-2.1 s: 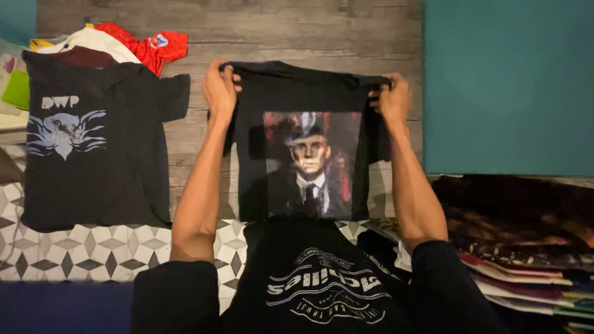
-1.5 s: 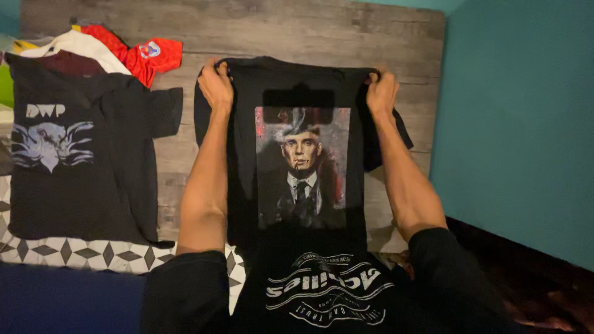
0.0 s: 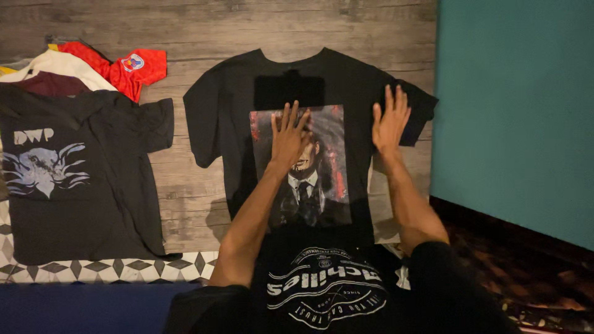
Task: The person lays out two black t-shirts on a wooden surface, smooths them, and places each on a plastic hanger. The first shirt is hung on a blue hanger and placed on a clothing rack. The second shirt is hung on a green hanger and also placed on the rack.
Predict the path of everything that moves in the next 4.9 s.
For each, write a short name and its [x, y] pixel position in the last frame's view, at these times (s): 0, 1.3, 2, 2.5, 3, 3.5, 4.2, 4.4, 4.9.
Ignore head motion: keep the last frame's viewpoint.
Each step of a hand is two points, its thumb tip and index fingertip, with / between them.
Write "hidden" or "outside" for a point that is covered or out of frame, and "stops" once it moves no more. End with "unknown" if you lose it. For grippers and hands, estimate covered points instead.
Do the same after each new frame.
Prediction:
left hand: [311, 134]/[307, 110] [193, 131]/[188, 132] [197, 123]/[186, 111] [193, 114]/[191, 106] [184, 96]/[177, 96] [182, 101]/[169, 84] [260, 127]/[241, 109] [251, 125]/[239, 105] [268, 117]/[255, 97]
right hand: [377, 105]/[389, 88] [330, 125]/[333, 104] [324, 127]/[329, 105] [301, 142]/[308, 121] [302, 141]/[308, 120] [301, 142]/[308, 121] [365, 107]/[379, 93] [381, 108]/[394, 92] [362, 93]/[376, 74]

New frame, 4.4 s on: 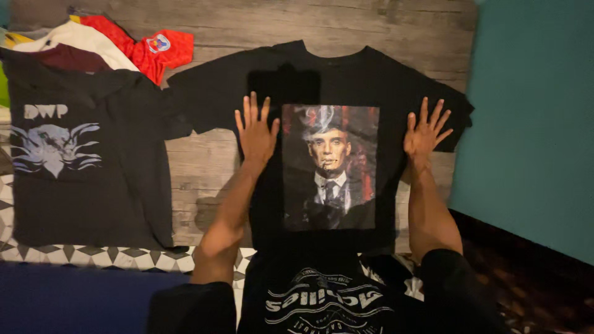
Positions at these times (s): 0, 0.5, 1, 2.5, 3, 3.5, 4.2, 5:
black t-shirt with portrait print: [329, 151] [331, 147] [335, 139] [333, 161] [333, 167] [335, 173] [341, 193] [344, 220]
left hand: [277, 120]/[266, 98] [295, 113]/[284, 91] [312, 109]/[303, 85] [258, 215]/[249, 197] [280, 239]/[278, 222] [260, 259]/[243, 250] [303, 280]/[295, 274] [364, 294]/[371, 288]
right hand: [412, 114]/[426, 98] [395, 96]/[411, 78] [362, 97]/[374, 76] [366, 208]/[375, 190] [335, 241]/[336, 222] [379, 260]/[386, 243] [387, 286]/[390, 286] [361, 299]/[388, 294]

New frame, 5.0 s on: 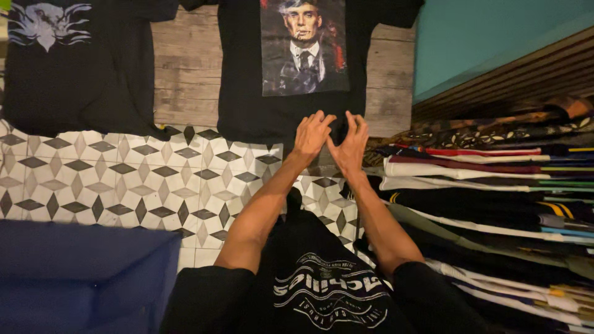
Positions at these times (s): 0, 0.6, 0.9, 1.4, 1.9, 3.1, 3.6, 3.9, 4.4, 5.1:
left hand: [330, 130]/[335, 119] [293, 129]/[296, 113] [231, 135]/[227, 119] [206, 141]/[204, 123] [207, 160]/[210, 146] [260, 107]/[252, 88] [248, 95]/[243, 75] [263, 57]/[258, 41] [252, 38]/[247, 17] outside
right hand: [327, 137]/[349, 113] [354, 134]/[353, 107] [370, 131]/[371, 117] [366, 132]/[371, 127] [377, 166]/[373, 148] [299, 121]/[307, 98] [331, 91]/[336, 72] [314, 56]/[323, 35] [325, 30]/[326, 12] outside

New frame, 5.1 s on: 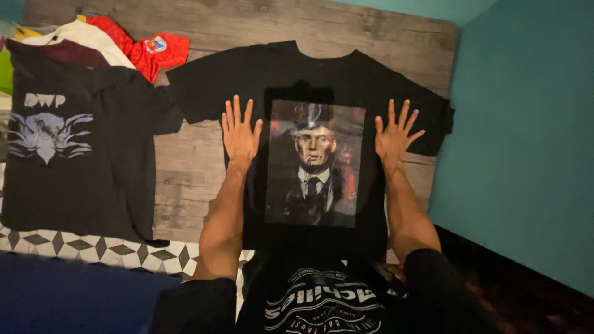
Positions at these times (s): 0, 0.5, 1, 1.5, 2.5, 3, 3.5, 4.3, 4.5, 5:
left hand: [260, 120]/[250, 99] [263, 102]/[253, 84] [265, 101]/[256, 80] [296, 142]/[290, 119] [294, 215]/[293, 190] [310, 243]/[314, 231] outside outside outside outside
right hand: [378, 118]/[392, 100] [376, 103]/[394, 87] [359, 103]/[371, 85] [336, 143]/[347, 122] [302, 251]/[309, 233] [318, 290]/[319, 278] outside outside outside outside

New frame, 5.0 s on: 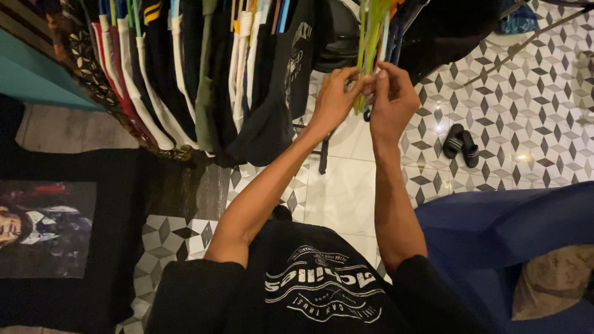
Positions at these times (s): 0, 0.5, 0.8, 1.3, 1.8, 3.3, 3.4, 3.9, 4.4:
green plastic hanger: [362, 46] [364, 45] [363, 45] [347, 39] [332, 35] [301, 89] [285, 94] [139, 172] [59, 259]
left hand: [363, 80]/[358, 70] [369, 84]/[364, 84] [365, 88]/[363, 81] [354, 79]/[348, 75] [338, 75]/[330, 72] [250, 122]/[250, 114] [234, 133]/[232, 121] [124, 212]/[82, 193] [58, 258]/[38, 258]
right hand: [383, 72]/[380, 64] [381, 77]/[378, 70] [381, 79]/[379, 73] [372, 70]/[371, 61] [343, 38]/[350, 22] [282, 113]/[302, 87] [263, 125]/[283, 98] [146, 202]/[135, 184] [69, 270]/[55, 256]

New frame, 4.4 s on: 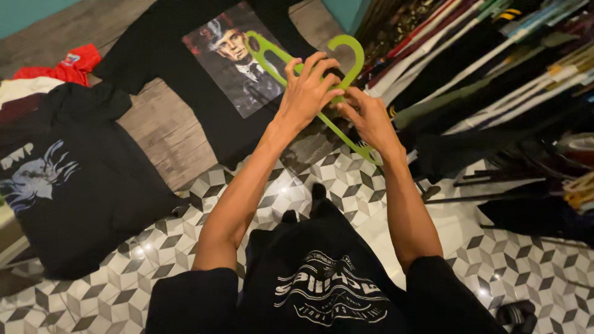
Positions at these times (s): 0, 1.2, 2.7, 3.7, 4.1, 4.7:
black t-shirt with portrait print: [233, 49] [233, 49] [233, 49] [244, 62] [239, 54] [237, 49]
green plastic hanger: [316, 95] [232, 18] outside outside outside outside
left hand: [340, 93]/[334, 83] outside outside outside outside outside
right hand: [340, 105]/[341, 91] outside outside outside outside outside

